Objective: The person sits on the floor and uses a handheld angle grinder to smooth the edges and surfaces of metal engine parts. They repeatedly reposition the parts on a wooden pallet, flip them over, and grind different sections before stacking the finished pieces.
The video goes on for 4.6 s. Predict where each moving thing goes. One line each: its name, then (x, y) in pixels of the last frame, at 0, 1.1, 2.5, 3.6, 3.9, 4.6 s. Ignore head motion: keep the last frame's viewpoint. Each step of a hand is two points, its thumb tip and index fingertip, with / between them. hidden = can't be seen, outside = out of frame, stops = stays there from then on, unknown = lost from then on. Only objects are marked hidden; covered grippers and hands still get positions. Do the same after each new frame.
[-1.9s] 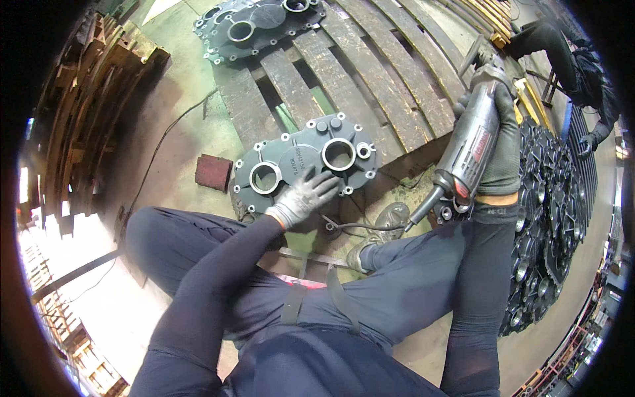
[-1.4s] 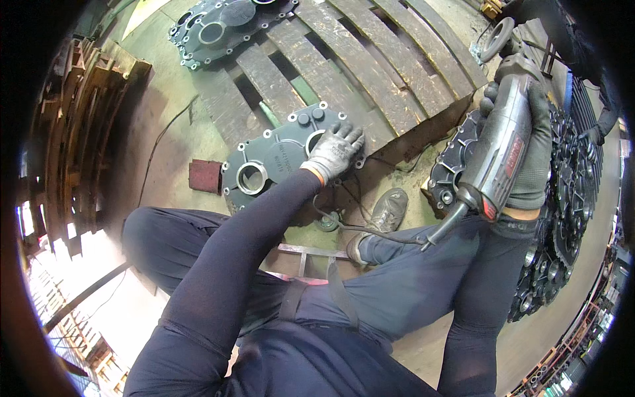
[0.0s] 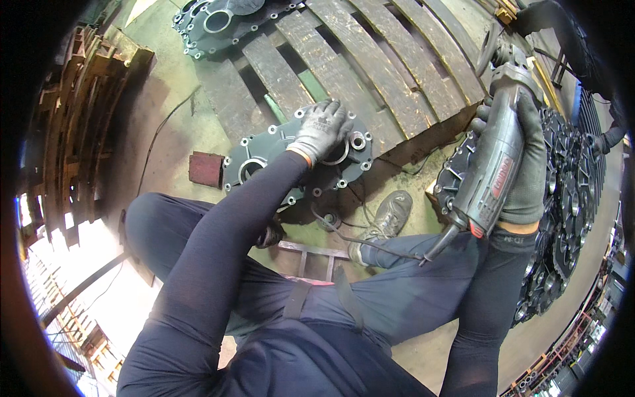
gray angle grinder: (496, 144) (496, 154) (374, 83) (476, 129) (476, 136) (379, 173)
gray metal engine cover with two bores: (296, 161) (296, 161) (300, 159) (321, 110) (319, 108) (284, 101)
left hand: (348, 124)/(342, 107) (362, 184)/(366, 152) (286, 186)/(269, 157) (353, 128)/(347, 111) (343, 152)/(347, 142) (243, 59)/(228, 62)
right hand: (527, 99)/(494, 94) (525, 106)/(485, 102) (384, 8)/(358, 30) (517, 71)/(479, 66) (501, 88)/(477, 89) (371, 193)/(381, 161)

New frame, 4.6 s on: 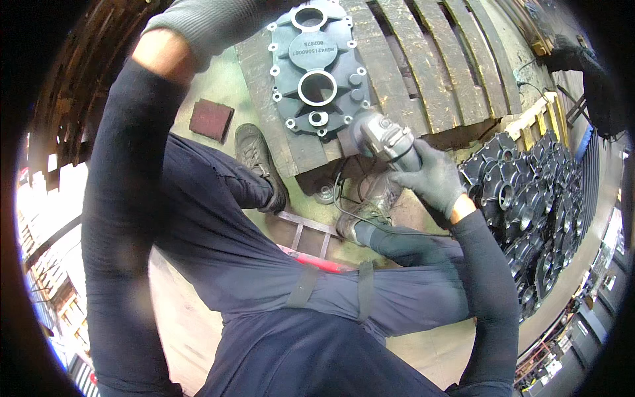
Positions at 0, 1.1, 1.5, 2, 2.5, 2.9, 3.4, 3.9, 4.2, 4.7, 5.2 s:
gray angle grinder: (402, 157) (363, 169) (353, 176) (355, 174) (350, 172) (348, 174) (384, 163) (375, 157) (374, 154) (404, 143) (400, 144)
left hand: (305, 1)/(280, 1) (260, 17)/(221, 25) (231, 7)/(209, 11) (228, 11)/(208, 14) (227, 16)/(209, 19) (229, 17)/(218, 18) (267, 12)/(238, 12) (251, 13)/(236, 8) (253, 14)/(242, 6) (244, 20)/(240, 10) (248, 20)/(245, 7)
right hand: (391, 175)/(405, 145) (358, 190)/(374, 163) (344, 195)/(363, 169) (344, 192)/(362, 166) (339, 190)/(357, 166) (338, 191)/(358, 169) (368, 182)/(387, 161) (364, 176)/(384, 154) (362, 173)/(383, 153) (390, 160)/(409, 137) (385, 158)/(404, 138)

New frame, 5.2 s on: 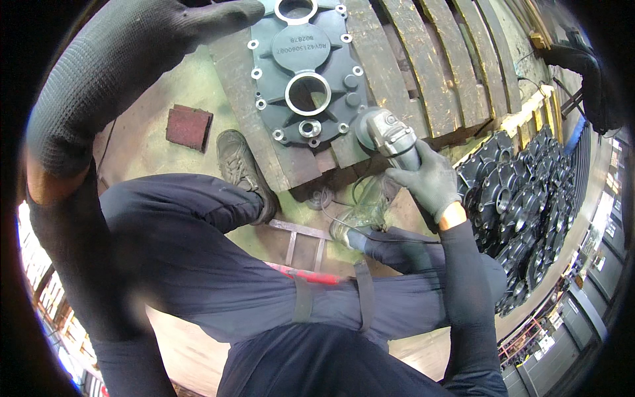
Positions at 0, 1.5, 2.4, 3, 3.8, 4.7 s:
gray angle grinder: (403, 154) (560, 186) (565, 182) (555, 166) (548, 150) (537, 133)
left hand: (223, 21)/(219, 1) (330, 143)/(347, 119) (338, 129)/(347, 105) (362, 102)/(353, 69) (362, 73)/(345, 39) (343, 41)/(337, 21)
right hand: (388, 171)/(407, 146) (605, 180)/(583, 142) (609, 174)/(584, 140) (605, 147)/(564, 112) (592, 125)/(547, 99) (575, 114)/(535, 95)

